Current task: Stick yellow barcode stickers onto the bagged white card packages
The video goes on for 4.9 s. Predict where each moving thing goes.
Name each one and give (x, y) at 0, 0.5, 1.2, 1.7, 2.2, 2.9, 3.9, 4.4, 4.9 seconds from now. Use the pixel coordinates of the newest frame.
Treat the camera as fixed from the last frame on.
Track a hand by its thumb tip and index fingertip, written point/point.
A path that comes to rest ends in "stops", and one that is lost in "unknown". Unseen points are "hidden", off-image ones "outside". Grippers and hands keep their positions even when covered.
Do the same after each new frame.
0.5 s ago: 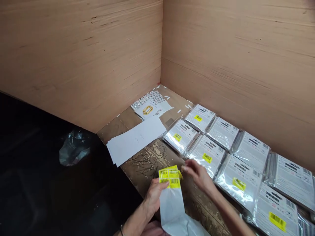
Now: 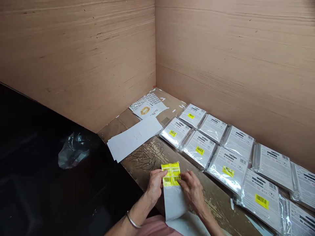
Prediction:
yellow barcode sticker sheet: (173, 191) (171, 195) (168, 187) (170, 176) (171, 175) (172, 193) (169, 191) (170, 181) (171, 174)
yellow barcode sticker: (167, 181) (167, 181) (198, 151) (217, 133) (210, 129) (213, 128) stops
yellow barcode sticker: hidden hidden hidden (174, 181) (174, 181) (175, 184) (223, 158) (243, 147) (237, 144)
left hand: (170, 171)/(168, 172) (170, 173)/(171, 173) (168, 171)/(167, 173) (168, 169)/(165, 172) (168, 167)/(167, 171) (171, 177)/(172, 173) (171, 178)/(171, 174) unknown
right hand: (179, 178)/(179, 176) (169, 182)/(167, 181) (168, 190)/(171, 192) (216, 133)/(219, 134) (211, 127)/(217, 126) (176, 185)/(177, 181) (174, 192)/(175, 196) (244, 144)/(249, 145) (238, 142)/(246, 140)

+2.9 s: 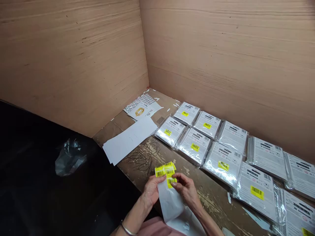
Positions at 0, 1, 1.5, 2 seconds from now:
yellow barcode sticker sheet: (168, 191) (165, 190) (166, 180) (168, 173)
yellow barcode sticker: (172, 182) (217, 153) (236, 140) (231, 138)
right hand: (171, 183)/(172, 179) (170, 191)/(171, 194) (236, 138)/(241, 139) (232, 136)/(239, 134)

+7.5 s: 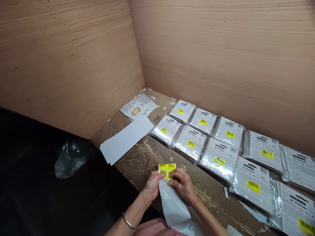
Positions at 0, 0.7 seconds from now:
right hand: (169, 181)/(170, 180) (172, 184)/(174, 188)

